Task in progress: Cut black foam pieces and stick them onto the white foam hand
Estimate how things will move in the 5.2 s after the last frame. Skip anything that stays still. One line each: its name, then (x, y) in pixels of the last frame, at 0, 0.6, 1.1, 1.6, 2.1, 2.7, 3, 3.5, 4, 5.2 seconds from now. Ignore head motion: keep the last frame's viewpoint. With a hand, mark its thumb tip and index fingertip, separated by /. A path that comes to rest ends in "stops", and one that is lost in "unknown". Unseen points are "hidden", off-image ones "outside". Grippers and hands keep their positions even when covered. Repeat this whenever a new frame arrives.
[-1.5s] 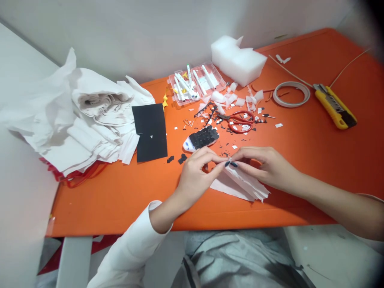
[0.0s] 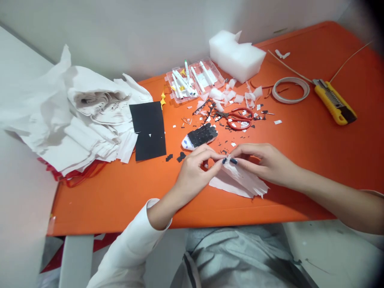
white tissue sheet: (238, 179) (236, 179) (236, 180) (236, 179) (234, 173) (236, 174) (235, 173) (235, 177) stops
left hand: (222, 161)/(226, 160) (217, 156)/(217, 159) (163, 119)/(167, 119) (174, 124)/(176, 112) (225, 157)/(220, 160) (225, 157)/(223, 160) (225, 157)/(222, 161) (225, 159)/(224, 162) (226, 159)/(225, 162) (226, 159)/(230, 153)
right hand: (235, 163)/(227, 163) (234, 160)/(226, 163) (233, 159)/(227, 163) (233, 158)/(226, 162) (240, 147)/(229, 151) (237, 149)/(233, 152) (240, 145)/(233, 152) (238, 153)/(236, 156) (236, 156)/(235, 156) (234, 160)/(229, 157)

